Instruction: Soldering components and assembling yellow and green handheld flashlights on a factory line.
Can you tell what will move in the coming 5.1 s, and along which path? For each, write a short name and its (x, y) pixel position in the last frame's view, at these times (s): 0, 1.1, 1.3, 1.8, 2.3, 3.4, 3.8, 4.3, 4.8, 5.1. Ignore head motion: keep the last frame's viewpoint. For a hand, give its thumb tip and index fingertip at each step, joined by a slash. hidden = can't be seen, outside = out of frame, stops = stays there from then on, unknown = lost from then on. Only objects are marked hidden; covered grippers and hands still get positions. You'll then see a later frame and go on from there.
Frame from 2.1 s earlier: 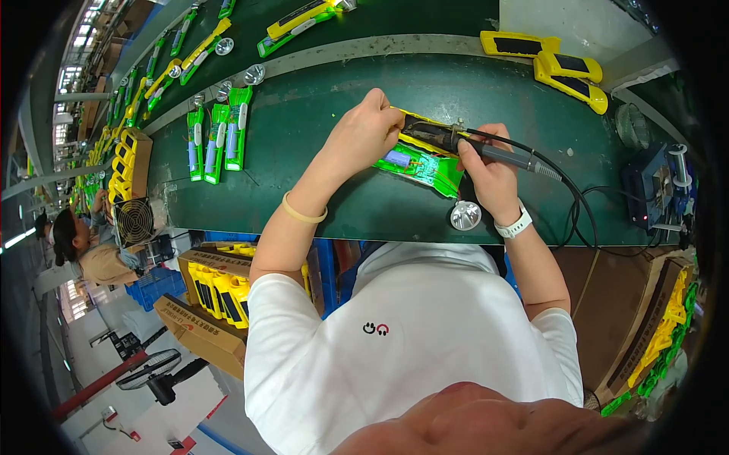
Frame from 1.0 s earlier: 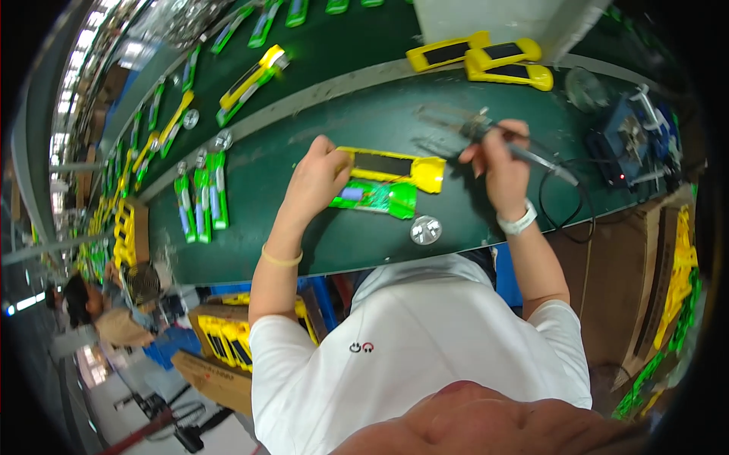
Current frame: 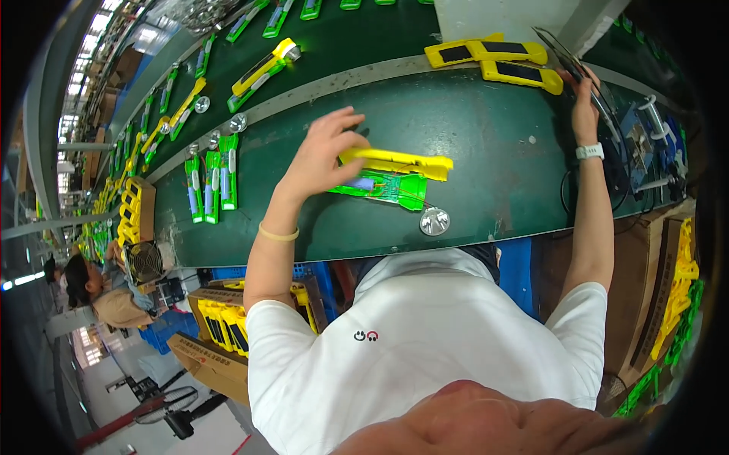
soldering iron with grey handle: (581, 77) (552, 163) (550, 152) (560, 161) (528, 201) (528, 202) (527, 205) (526, 210) (543, 178) (542, 170)
yellow flashlight shell with solar panel: (396, 163) (336, 41) stops
green flashlight body with battery: (382, 188) (331, 58) stops
yellow flashlight shell with solar panel: (521, 75) (490, 121) (489, 120) (429, 143) stops
green flashlight body with battery: hidden (299, 0) (350, 62) (429, 179) (439, 183) (444, 179) (441, 178) (443, 178) (444, 179) (435, 173)
left hand: (362, 167)/(365, 148) (300, 17)/(290, 12) (332, 91)/(318, 89) (355, 181)/(351, 149) (440, 191)/(442, 185) (436, 185)/(429, 170) (432, 194)/(437, 182) (430, 192)/(449, 185) (433, 193)/(450, 185) (478, 182)/(483, 167)
right hand: (583, 77)/(574, 63) (566, 172)/(553, 148) (566, 164)/(552, 141) (578, 168)/(557, 149) (528, 194)/(532, 191) (525, 198)/(533, 193) (525, 201)/(533, 196) (517, 203)/(528, 199) (551, 175)/(547, 167) (560, 167)/(547, 159)

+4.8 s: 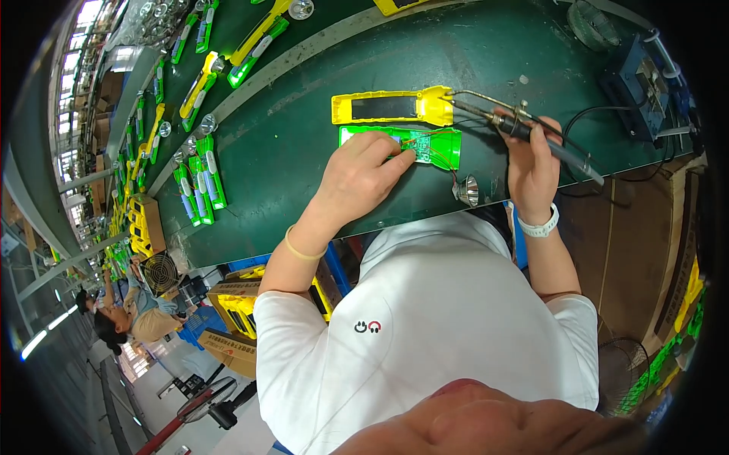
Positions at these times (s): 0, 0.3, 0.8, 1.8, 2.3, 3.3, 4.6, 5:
soldering iron with grey handle: (527, 132) (516, 127) (571, 120) (508, 121) (500, 130) (507, 128) (512, 98) (476, 105)
yellow flashlight shell with solar panel: (392, 108) (392, 108) (392, 108) (399, 108) (400, 108) (407, 105) (424, 106) (410, 101)
green flashlight body with battery: (410, 146) (394, 144) (407, 137) stops
left hand: (395, 166)/(410, 155) (445, 146)/(447, 130) (465, 157)/(476, 149) (410, 118)/(408, 115) (409, 114)/(406, 112) (418, 108)/(409, 107) (400, 119)/(396, 109) (374, 103)/(375, 99)
right hand: (537, 128)/(533, 118) (541, 121)/(521, 113) (587, 125)/(575, 119) (487, 119)/(501, 112) (482, 133)/(496, 121) (495, 131)/(510, 120) (497, 97)/(508, 85) (453, 104)/(467, 96)

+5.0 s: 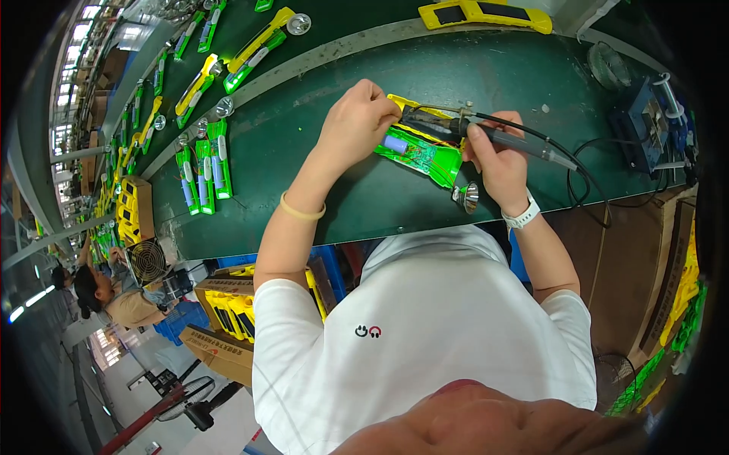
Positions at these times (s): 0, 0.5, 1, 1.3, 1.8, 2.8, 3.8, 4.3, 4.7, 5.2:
soldering iron with grey handle: (492, 135) (476, 133) (565, 59) (470, 14) (499, 34) (506, 127) (547, 138) (525, 157) (518, 156) (530, 151)
yellow flashlight shell with solar panel: (428, 122) (425, 121) (445, 129) (449, 128) (450, 129) (339, 2) stops
green flashlight body with battery: (418, 155) (418, 155) (418, 155) (418, 155) (418, 153) (327, 18) stops
yellow flashlight shell with solar panel: (450, 15) (450, 15) (450, 15) (452, 13) (466, 67) (441, 81) (437, 106) stops
green flashlight body with battery: hidden hidden hidden hidden hidden outside (431, 146) (435, 146) stops
left hand: (392, 119)/(394, 115) (392, 119)/(395, 116) (394, 119)/(394, 118) (394, 121)/(396, 117) (407, 118)/(411, 104) outside (417, 161)/(423, 145) (429, 153)/(430, 146) (426, 154)/(427, 147) (431, 153)/(432, 143)
right hand: (471, 132)/(485, 125) (457, 132)/(473, 123) (566, 56)/(550, 43) (455, 9)/outside (514, 28)/(494, 14) (517, 147)/(499, 120) (556, 139)/(550, 127) (516, 155)/(526, 148) (505, 154)/(516, 146) (520, 148)/(530, 140)

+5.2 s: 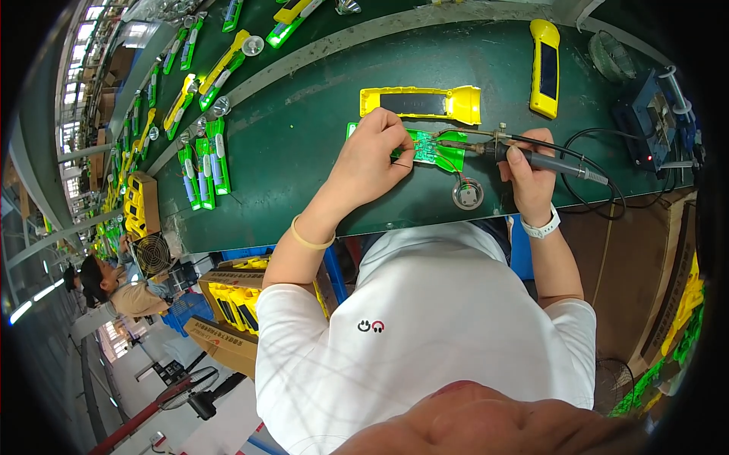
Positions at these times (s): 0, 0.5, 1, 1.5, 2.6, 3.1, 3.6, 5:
soldering iron with grey handle: (518, 155) (520, 160) (514, 160) (549, 153) (539, 137) (513, 141) (530, 131) (517, 113)
yellow flashlight shell with solar panel: (419, 105) (419, 105) (419, 105) (419, 105) (423, 112) (428, 113) (430, 114) (443, 118)
green flashlight body with battery: (417, 147) (419, 144) (418, 142) (421, 143) (361, 124) stops
left hand: (408, 157)/(407, 147) (403, 157)/(409, 149) (407, 163)/(419, 156) (408, 160)/(420, 152) (433, 127)/(433, 125) (427, 127)/(429, 125) (429, 125)/(430, 121) (444, 129)/(443, 124)
right hand: (507, 151)/(520, 142) (509, 154)/(523, 146) (501, 157)/(513, 148) (547, 145)/(550, 141) (532, 130)/(541, 123) (500, 142)/(513, 134) (523, 130)/(535, 123) (511, 109)/(518, 101)

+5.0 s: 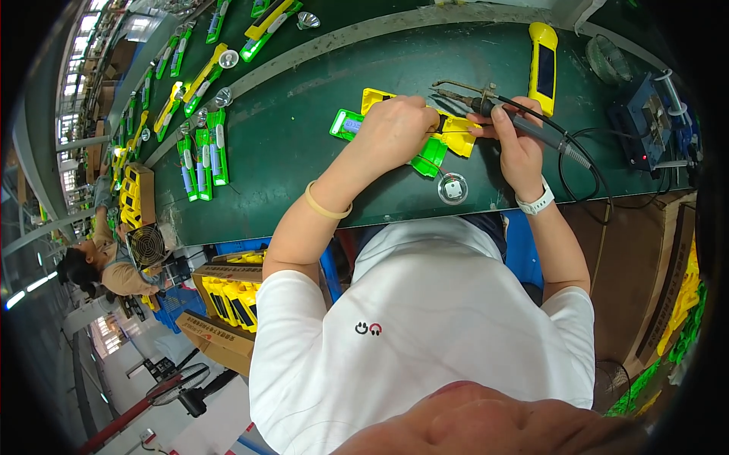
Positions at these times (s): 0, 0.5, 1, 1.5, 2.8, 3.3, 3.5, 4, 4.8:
soldering iron with grey handle: (503, 116) (508, 119) (463, 123) (485, 127) (584, 129) (558, 142) (553, 144) (558, 135) (540, 120)
yellow flashlight shell with solar panel: (270, 18) (270, 18) (270, 18) (270, 18) (270, 18) (270, 18) (270, 18) (270, 18) (275, 70)
green flashlight body with battery: (268, 35) (268, 35) (268, 35) (268, 35) (268, 35) (268, 35) (268, 35) (268, 35) (238, 63)
yellow flashlight shell with solar panel: (428, 121) (422, 113) (410, 109) (414, 113) (406, 158) outside outside stops
green flashlight body with battery: (353, 127) (353, 127) (353, 127) (353, 127) (405, 178) (336, 10) (325, 6) stops
yellow flashlight shell with solar panel: (543, 69) (543, 69) (543, 69) (543, 69) (494, 86) (496, 88) (490, 85) (487, 91) (446, 119)
green flashlight body with battery: hidden hidden hidden hidden outside outside outside (375, 57) (441, 167)
silver reflector cup: hidden hidden hidden hidden hidden outside outside (430, 116) (458, 142)
left hand: (430, 131)/(430, 126) (395, 134)/(391, 121) (379, 112)/(379, 107) (377, 109)/(377, 104) (370, 171)/(365, 145) outside outside (339, 60)/(346, 32) (273, 79)/(264, 53)
right hand: (497, 113)/(505, 104) (494, 119)/(508, 107) (448, 123)/(463, 113) (473, 124)/(488, 114) (588, 134)/(580, 117) (558, 154)/(561, 138) (556, 159)/(561, 142) (559, 144)/(558, 129) (539, 121)/(535, 106)

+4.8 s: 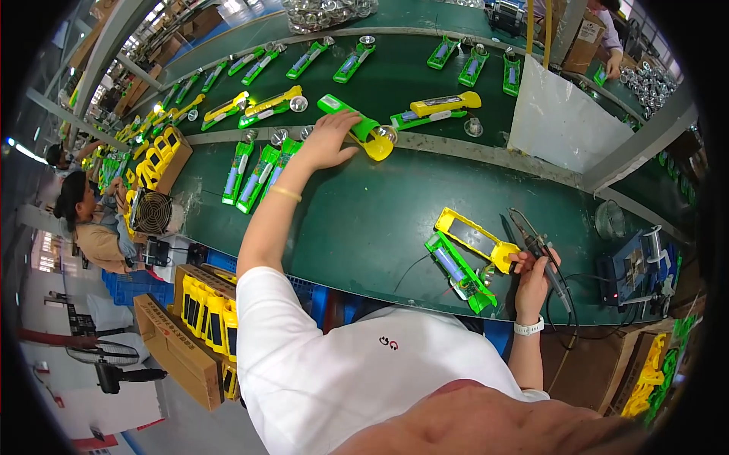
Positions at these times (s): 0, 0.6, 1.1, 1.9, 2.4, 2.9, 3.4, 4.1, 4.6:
soldering iron with grey handle: (543, 256) (538, 258) (545, 259) (558, 279) (531, 243) (505, 247) (505, 263) (503, 271) (538, 262)
yellow flashlight shell with solar panel: (370, 140) (383, 80) (382, 87) stops
green flashlight body with battery: (347, 116) (338, 82) (352, 86) stops
yellow flashlight shell with solar panel: (475, 238) (474, 241) (478, 242) (458, 204) stops
green flashlight body with battery: (459, 273) (459, 273) (463, 276) (464, 247) (448, 250) (449, 265) (465, 257) (460, 260) (455, 229)
silver reflector cup: (479, 257) (486, 275) (486, 275) (486, 275) (486, 275) (471, 250) (486, 242) (487, 250) (496, 262)
left hand: (357, 144)/(363, 118) (379, 77)/(369, 68) (431, 264)/(462, 230) (432, 249)/(448, 219) (421, 250)/(433, 222) (421, 264)/(438, 250) (438, 254)/(452, 240) (431, 243)/(446, 238) (422, 234)/(434, 222)
right hand: (543, 257)/(543, 245) (540, 260)/(541, 248) (545, 260)/(546, 248) (564, 281)/(563, 272) (527, 251)/(531, 236) (498, 252)/(497, 237) (493, 276)/(508, 258) (493, 277)/(506, 263) (538, 267)/(540, 252)

